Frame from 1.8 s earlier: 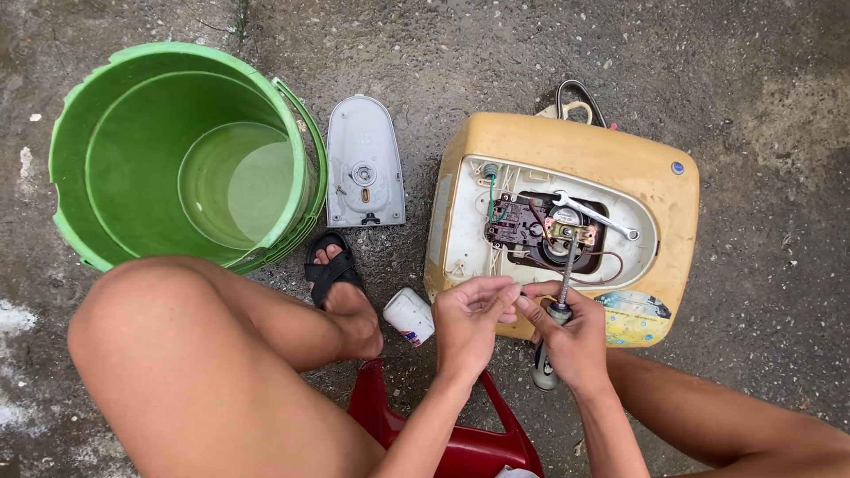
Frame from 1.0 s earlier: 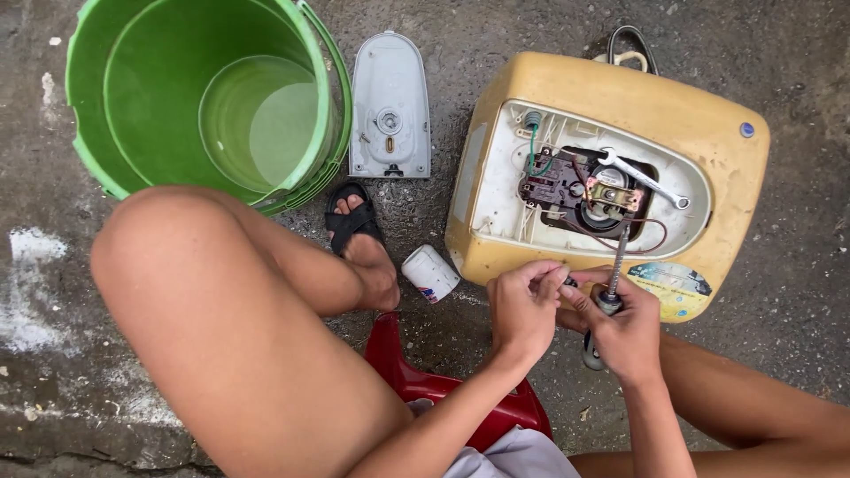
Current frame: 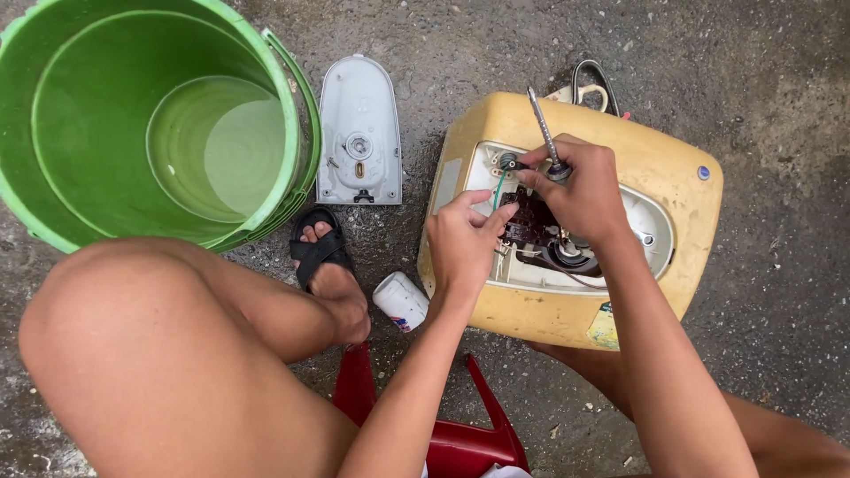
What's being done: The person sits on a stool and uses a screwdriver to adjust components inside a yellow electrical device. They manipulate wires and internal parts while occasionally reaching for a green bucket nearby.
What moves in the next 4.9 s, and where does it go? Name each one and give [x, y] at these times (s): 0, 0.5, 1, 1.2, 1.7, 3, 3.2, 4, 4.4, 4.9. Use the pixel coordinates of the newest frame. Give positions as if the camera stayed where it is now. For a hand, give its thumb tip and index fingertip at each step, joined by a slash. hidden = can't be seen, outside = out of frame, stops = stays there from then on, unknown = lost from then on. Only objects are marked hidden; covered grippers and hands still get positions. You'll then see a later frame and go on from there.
grey-handled screwdriver: [558, 167] [539, 173] [534, 174] [540, 175] [545, 174] [581, 184] [582, 193] [556, 178] [519, 167] [503, 168]
left hand: [506, 208]/[486, 197] [505, 210]/[490, 200] [498, 178]/[490, 173] [500, 179]/[492, 172] [517, 179]/[495, 167] [516, 174]/[493, 167] [516, 176]/[493, 168] [511, 175]/[491, 168] [513, 175]/[491, 169] [520, 174]/[496, 170]
right hand: [522, 175]/[520, 159] [510, 180]/[511, 169] [514, 180]/[512, 175] [513, 179]/[510, 174] [533, 187]/[509, 172] [573, 206]/[567, 175] [580, 208]/[561, 183] [584, 180]/[534, 182] [561, 166]/[571, 169] [513, 163]/[528, 134]

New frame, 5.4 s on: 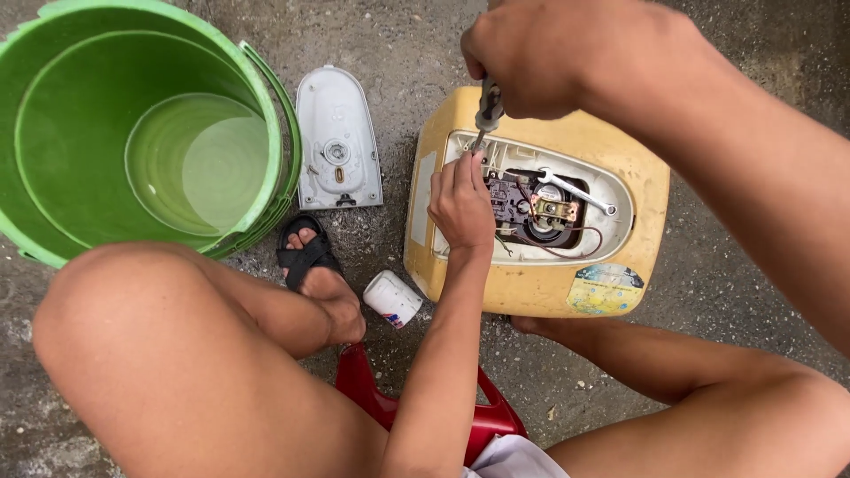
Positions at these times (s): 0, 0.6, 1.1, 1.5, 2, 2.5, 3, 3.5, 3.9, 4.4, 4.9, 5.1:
grey-handled screwdriver: [489, 109] [499, 99] [358, 94] [386, 117] [417, 89] outside [629, 71] [608, 86] [594, 84] [571, 108] [548, 115] [518, 141]
left hand: [482, 155]/[472, 152] [481, 156]/[471, 150] [462, 161]/[470, 158] [470, 119]/[460, 136] [432, 103]/[435, 113] [498, 154]/[472, 151] [493, 161]/[475, 155] [484, 162]/[471, 155] [487, 160]/[472, 156] [483, 161]/[470, 157] [487, 159]/[472, 156] [483, 164]/[472, 153]
right hand: [527, 90]/[491, 79] [479, 124]/[525, 49] [363, 132]/[339, 59] [359, 89]/[390, 80] [403, 104]/[407, 110] outside [594, 78]/[637, 46] [571, 101]/[609, 64] [555, 106]/[588, 69] [534, 124]/[541, 100] [518, 134]/[527, 113] [497, 155]/[500, 130]

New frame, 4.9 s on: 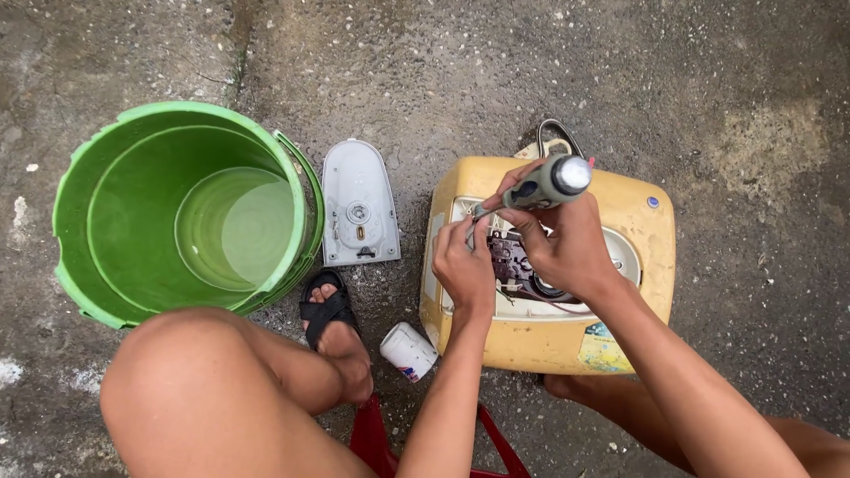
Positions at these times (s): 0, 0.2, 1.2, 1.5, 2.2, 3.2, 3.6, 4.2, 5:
grey-handled screwdriver: [529, 190] [506, 211] [500, 187] [490, 192] [490, 209] [502, 207] [502, 206] [504, 201] [500, 197]
right hand: [503, 206]/[509, 190] [488, 223]/[490, 202] [503, 192]/[509, 153] [465, 190]/[513, 146] [493, 234]/[497, 172] [490, 186]/[555, 194] [487, 183]/[556, 184] [487, 177]/[557, 174] [492, 216]/[534, 174]

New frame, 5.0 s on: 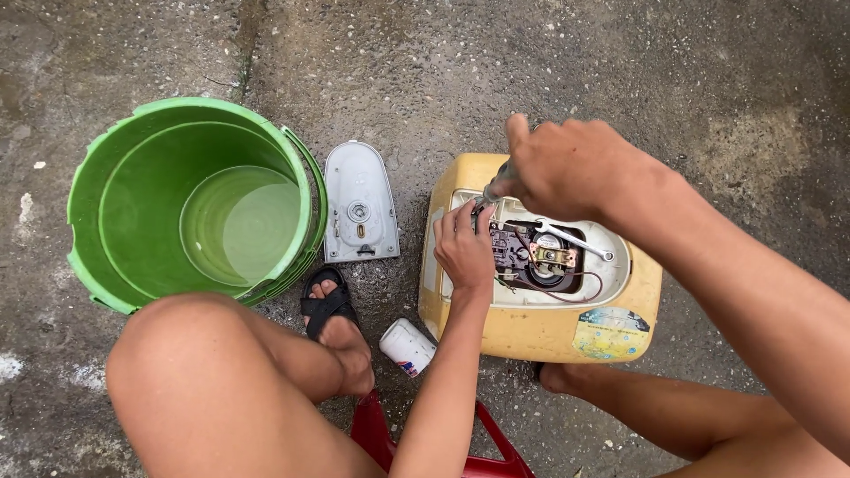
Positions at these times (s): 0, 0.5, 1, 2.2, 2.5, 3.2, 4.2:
grey-handled screwdriver: [501, 182] [501, 187] [508, 168] [508, 185] [501, 190] [496, 200] hidden
right hand: [493, 199]/[532, 161] [484, 175]/[551, 157] [482, 195]/[546, 166] [489, 208]/[522, 151] [486, 166]/[539, 162] [489, 221]/[498, 159] [470, 189]/[501, 176]

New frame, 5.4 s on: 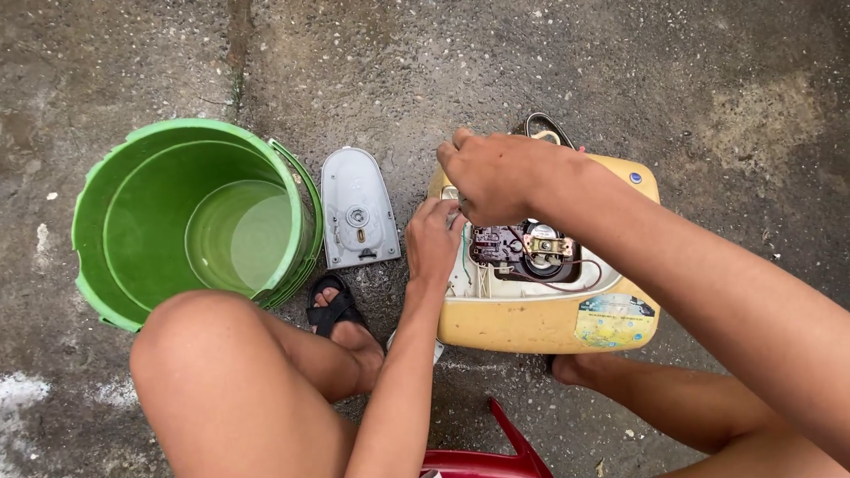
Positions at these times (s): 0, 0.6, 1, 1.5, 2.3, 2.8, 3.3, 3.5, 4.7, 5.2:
right hand: [470, 200]/[462, 169] [449, 172]/[453, 175] [466, 189]/[483, 171] [481, 166]/[470, 152] [502, 187]/[454, 150] [464, 197]/[459, 146] [459, 156]/[465, 140] [489, 199]/[482, 176] [487, 169]/[505, 175] [496, 181]/[497, 176]

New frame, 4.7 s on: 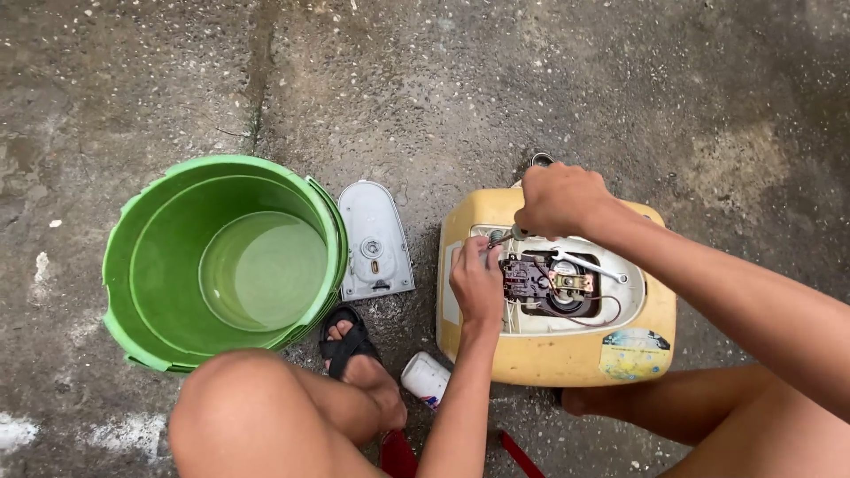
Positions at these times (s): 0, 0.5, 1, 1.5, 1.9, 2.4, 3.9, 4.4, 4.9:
grey-handled screwdriver: [515, 232] [512, 227] [507, 230] [498, 239] [494, 231] [489, 230] [526, 224] [521, 224] [527, 248]
left hand: [500, 251]/[488, 244] [502, 248]/[487, 244] [502, 249]/[489, 244] [499, 248]/[489, 244] [502, 247]/[490, 242] [500, 245]/[487, 241] [504, 248]/[491, 244] [499, 249]/[487, 243] [481, 259]/[469, 234]
right hand: [529, 212]/[544, 218] [536, 223]/[535, 218] [519, 228]/[522, 213] [537, 233]/[547, 241] [537, 226]/[534, 232] [501, 213]/[501, 212] [533, 238]/[550, 221] [531, 231]/[538, 216] [552, 261]/[505, 248]

